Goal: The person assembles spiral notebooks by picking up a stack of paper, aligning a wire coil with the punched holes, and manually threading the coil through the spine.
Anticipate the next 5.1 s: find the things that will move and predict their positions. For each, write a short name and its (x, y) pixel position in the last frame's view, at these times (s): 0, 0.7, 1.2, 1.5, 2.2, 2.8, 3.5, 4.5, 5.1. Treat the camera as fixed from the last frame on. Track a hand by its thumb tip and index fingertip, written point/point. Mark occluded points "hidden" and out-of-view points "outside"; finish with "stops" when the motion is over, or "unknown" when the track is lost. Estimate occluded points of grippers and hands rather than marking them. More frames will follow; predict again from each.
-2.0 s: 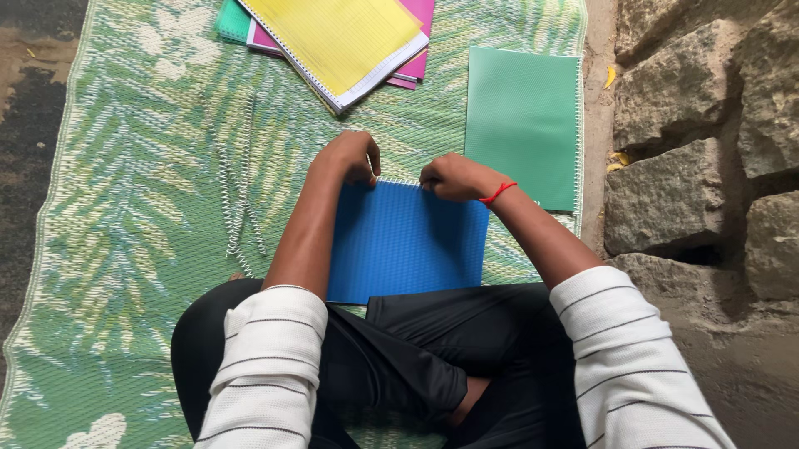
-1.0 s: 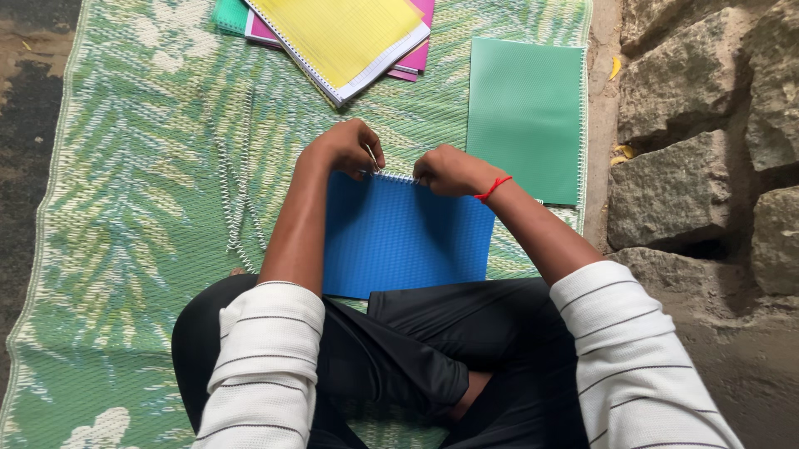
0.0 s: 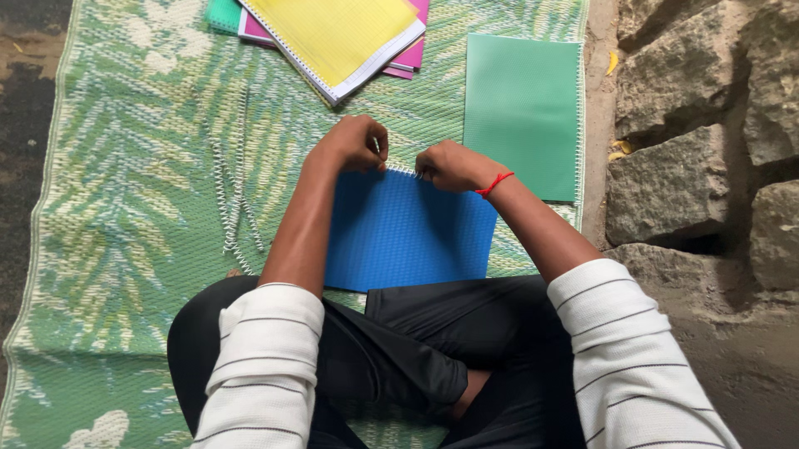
left hand: (379, 168)/(381, 160) (374, 171)/(382, 159) (371, 174)/(375, 163) (370, 169)/(378, 161) (369, 181)/(376, 163) (362, 166)/(373, 165) stops
right hand: (433, 174)/(423, 175) (415, 174)/(412, 169) (412, 177)/(409, 172) (404, 188)/(413, 172) (401, 171)/(399, 163) (401, 177)/(398, 172) (406, 174)/(394, 172) (400, 173)/(390, 168) (424, 176)/(417, 173)

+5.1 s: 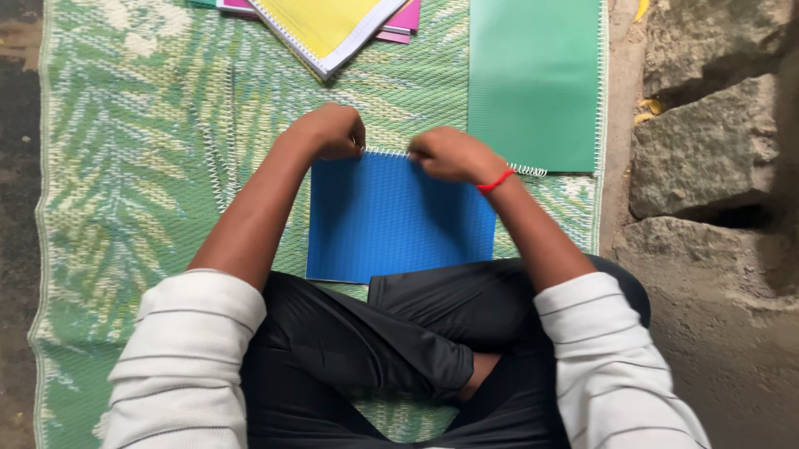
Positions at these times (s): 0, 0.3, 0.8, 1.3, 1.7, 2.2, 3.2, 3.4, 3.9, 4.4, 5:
blue notebook: (402, 218) (400, 215) (391, 218) (388, 218) (388, 218) (389, 216) (389, 223) (386, 220) (382, 220) (386, 216) (388, 214)
white spiral coil: (452, 161) (450, 160) (437, 162) (432, 162) (432, 163) (435, 162) (434, 167) (431, 163) (427, 163) (431, 158) (431, 155)
left hand: (355, 155)/(362, 148) (356, 152)/(358, 144) (344, 149)/(352, 147) (337, 153)/(351, 143) (335, 155)/(344, 142) (335, 154)/(343, 144) (334, 159)/(337, 151) (328, 154)/(330, 148) (326, 153)/(335, 146) (329, 152)/(338, 146) (327, 152)/(342, 143)
right hand: (419, 159)/(413, 156) (471, 164)/(457, 160) (455, 164)/(439, 160) (443, 168)/(435, 163) (441, 166)/(434, 162) (431, 163)/(423, 159) (481, 444)/(444, 406) (483, 442)/(451, 404) (422, 182)/(437, 167) (448, 160)/(437, 160) (451, 157)/(440, 158)

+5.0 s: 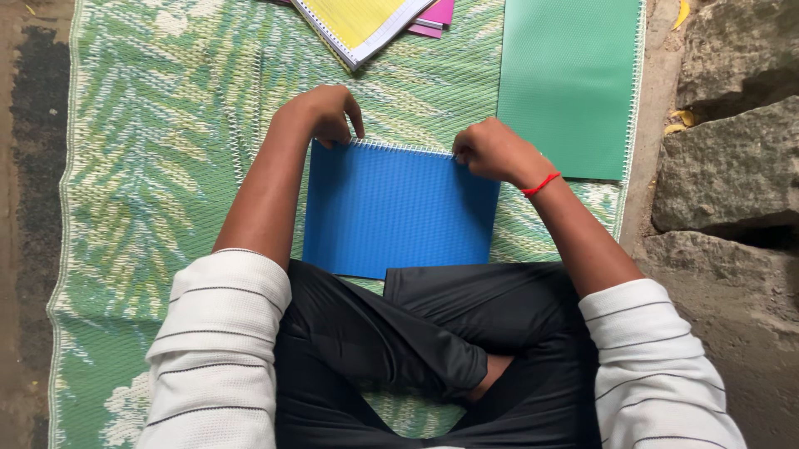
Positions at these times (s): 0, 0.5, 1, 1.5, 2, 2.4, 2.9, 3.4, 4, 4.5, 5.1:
left hand: (343, 145)/(359, 136) (341, 142)/(352, 132) (346, 140)/(358, 130) (351, 145)/(357, 127) (348, 135)/(349, 128) (346, 147)/(353, 134) (342, 138)/(353, 120) (338, 132)/(353, 116) (351, 136)/(354, 123) (349, 135)/(358, 115) (349, 135)/(357, 116)
right hand: (469, 155)/(457, 155) (453, 159)/(450, 152) (441, 147)/(441, 148) (443, 142)/(446, 145) (443, 141)/(441, 136) (435, 147)/(437, 144) (436, 142)/(440, 140) (430, 139)/(440, 143) (430, 150)/(432, 146) (426, 153)/(432, 137) (423, 157)/(433, 144)

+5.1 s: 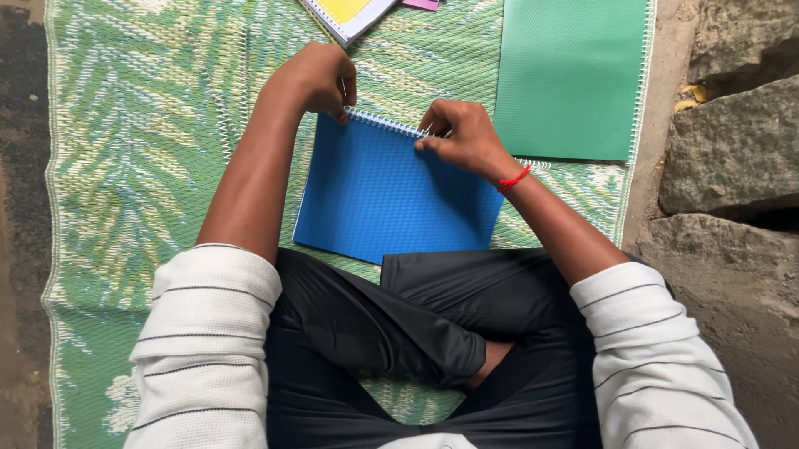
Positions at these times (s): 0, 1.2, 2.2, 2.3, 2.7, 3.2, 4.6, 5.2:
blue notebook: (401, 191) (398, 189) (403, 197) (403, 195) (402, 193) (405, 189) (410, 204) (402, 203)
left hand: (340, 122)/(348, 101) (334, 109)/(344, 95) (342, 119)/(342, 108) (339, 122)/(343, 106) (339, 115)/(347, 100) (334, 109)/(347, 98) (351, 122)/(351, 111) (346, 130)/(342, 122)
right hand: (417, 143)/(427, 129) (418, 137)/(422, 129) (415, 139)/(421, 127) (412, 135)/(417, 125) (404, 140)/(409, 122) (401, 129)/(401, 115) (401, 139)/(401, 126) (390, 134)/(387, 121)

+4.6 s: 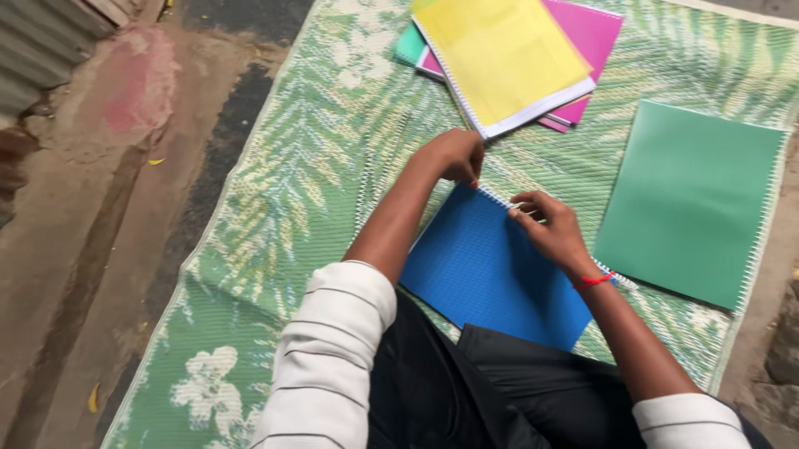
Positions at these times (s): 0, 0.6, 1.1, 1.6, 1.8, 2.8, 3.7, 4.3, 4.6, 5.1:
blue notebook: (502, 272) (495, 269) (482, 257) (489, 253) (492, 251) (495, 245) (489, 256) (486, 253) (488, 257) (485, 260)
white spiral coil: (543, 229) (543, 226) (513, 203) (518, 203) (518, 200) (512, 193) (518, 211) stops
left hand: (470, 185)/(472, 176) (465, 191)/(463, 182) (416, 185)/(424, 176) (420, 174)/(431, 167) (424, 174)/(429, 169) (426, 172)/(430, 167) (423, 177)/(436, 174) (422, 175)/(431, 170) (424, 183)/(427, 175) (419, 187)/(426, 176)
right hand: (512, 211)/(515, 199) (504, 204)/(504, 192) (549, 223)/(537, 209) (548, 215)/(542, 211) (536, 207)/(526, 202) (595, 172)/(593, 162) (561, 224)/(566, 230) (511, 211)/(509, 204) stops

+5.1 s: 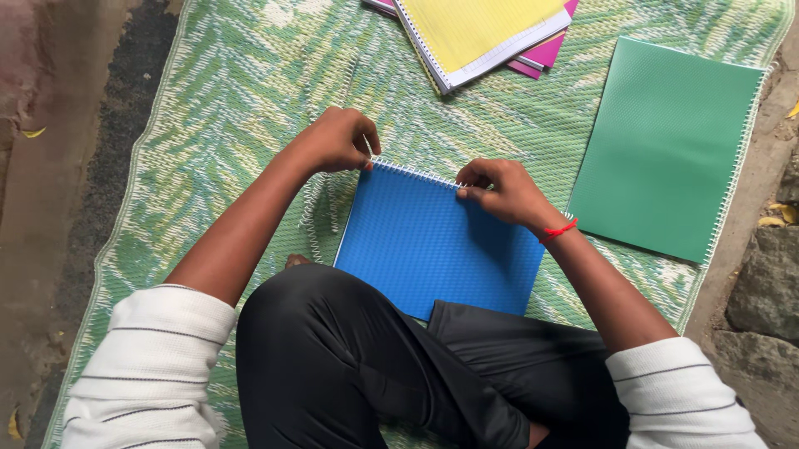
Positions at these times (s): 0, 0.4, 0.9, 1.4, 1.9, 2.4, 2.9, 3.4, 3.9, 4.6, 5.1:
blue notebook: (441, 243) (440, 243) (444, 244) (446, 236) (443, 236) (450, 236) (448, 241) (457, 250) (459, 254) (501, 219) (749, 108)
white spiral coil: (469, 188) (468, 189) (469, 189) (469, 180) (465, 184) (473, 179) (468, 185) (478, 193) (477, 194) (521, 159) outside
left hand: (366, 166)/(373, 152) (371, 159)/(380, 151) (376, 165)/(379, 157) (365, 158)/(377, 148) (371, 164)/(379, 144) (386, 152)/(395, 150) (423, 159)/(414, 157) (482, 191)/(496, 196) (477, 201)/(491, 193) (426, 117)/(410, 101) (365, 151)/(339, 116)
right hand: (461, 192)/(461, 182) (451, 188)/(451, 177) (436, 181)/(433, 174) (424, 169)/(425, 166) (423, 174)/(420, 172) (431, 166)/(442, 163) (538, 209)/(539, 206) (558, 206)/(551, 207) (544, 219)/(539, 211) (596, 201)/(595, 181) (789, 208)/(794, 207)

